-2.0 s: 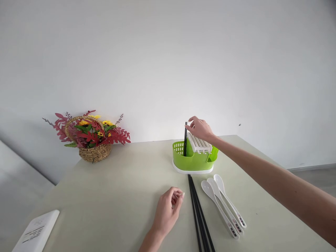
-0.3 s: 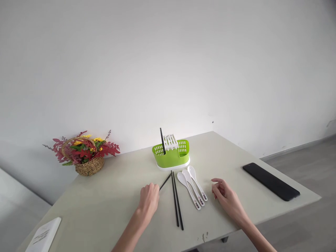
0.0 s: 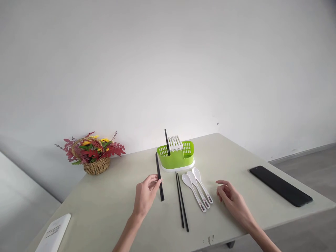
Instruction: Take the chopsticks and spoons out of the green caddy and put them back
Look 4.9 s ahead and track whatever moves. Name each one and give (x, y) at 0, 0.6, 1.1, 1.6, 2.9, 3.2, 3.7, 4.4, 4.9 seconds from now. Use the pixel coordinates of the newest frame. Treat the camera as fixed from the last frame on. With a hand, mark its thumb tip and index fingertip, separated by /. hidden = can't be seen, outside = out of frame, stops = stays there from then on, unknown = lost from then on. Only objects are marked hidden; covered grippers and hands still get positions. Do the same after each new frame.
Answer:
pair of black chopsticks: (159, 177) (156, 179) (159, 180) (144, 142) (166, 144) stops
pair of black chopsticks: (182, 202) (182, 202) (182, 202) (182, 202) (182, 202) (182, 202) (169, 205) (163, 173) (160, 176)
left hand: (161, 180)/(161, 180) (160, 183)/(160, 182) (159, 178)/(160, 178) (144, 140)/(141, 140) (146, 153)/(146, 155) (176, 180)/(171, 182) (170, 196)/(171, 195) (165, 173)/(166, 174) (163, 180)/(164, 179)
right hand: (218, 188)/(216, 185) (194, 192)/(191, 190) (179, 195)/(183, 206) (215, 179)/(212, 177) (216, 181)/(215, 181) (217, 182)/(216, 182) (217, 183)/(215, 183) (215, 183)/(212, 182) (190, 190)/(187, 191)

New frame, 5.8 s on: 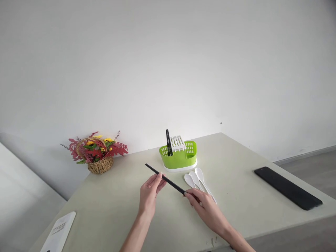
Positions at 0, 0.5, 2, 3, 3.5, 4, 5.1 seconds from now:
pair of black chopsticks: (165, 179) (171, 177) (165, 142) stops
white plastic spoon: (205, 184) (205, 184) (205, 184) (205, 183) (196, 184) (166, 172) (168, 153)
left hand: (163, 174)/(164, 174) (168, 172)/(169, 173) (167, 140)/(165, 142) (152, 179)/(154, 183) (164, 183)/(166, 182) (153, 167)/(154, 169) (167, 157)/(164, 150)
right hand: (187, 193)/(185, 201) (193, 192)/(187, 196) (224, 188)/(221, 185) (210, 189)/(213, 196) (202, 192)/(208, 202) (204, 193)/(201, 193) (219, 188)/(216, 191)

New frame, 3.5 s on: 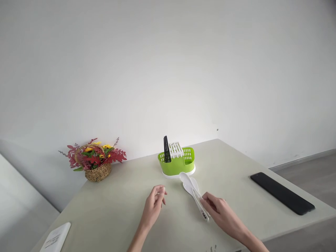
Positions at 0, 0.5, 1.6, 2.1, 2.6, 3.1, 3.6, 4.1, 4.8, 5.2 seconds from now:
white plastic spoon: (195, 191) (166, 178) (169, 160) stops
white plastic spoon: (195, 199) (195, 199) (195, 199) (196, 197) (185, 189) (157, 150) (164, 159) stops
white plastic spoon: (199, 194) (199, 194) (199, 194) (199, 194) (204, 192) (205, 192) (204, 191) (204, 191) (192, 184) (156, 142)
left hand: (163, 189)/(165, 189) (153, 174)/(154, 176) (167, 164)/(163, 157) (188, 186)/(186, 180) (173, 175)/(172, 176) (146, 149)/(146, 147) (157, 160)/(161, 158) (162, 169)/(163, 164) (178, 175)/(177, 179) (143, 146)/(142, 147)
right hand: (201, 199)/(207, 209) (202, 200)/(200, 200) (217, 195)/(215, 197) (217, 195)/(215, 199) stops

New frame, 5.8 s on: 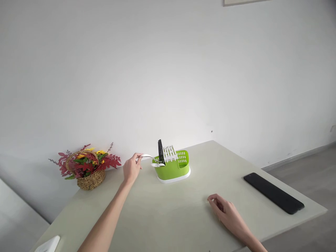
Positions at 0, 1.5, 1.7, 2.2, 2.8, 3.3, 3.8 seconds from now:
green utensil caddy: (172, 166) (172, 166) (172, 166) (172, 168) (184, 160) (196, 153) (195, 152)
white plastic spoon: (150, 157) (148, 165) stops
left hand: (142, 157)/(143, 156) (143, 175)/(141, 167) (139, 193)/(139, 191) (150, 221)/(154, 223) (150, 226)/(155, 231) (152, 224)/(155, 229) (150, 224)/(153, 227)
right hand: (210, 200)/(209, 205) (209, 201)/(209, 205) (202, 198)/(200, 194) (179, 179)/(181, 168) (193, 167)/(196, 158) (201, 161)/(211, 151) (191, 185)/(196, 175)

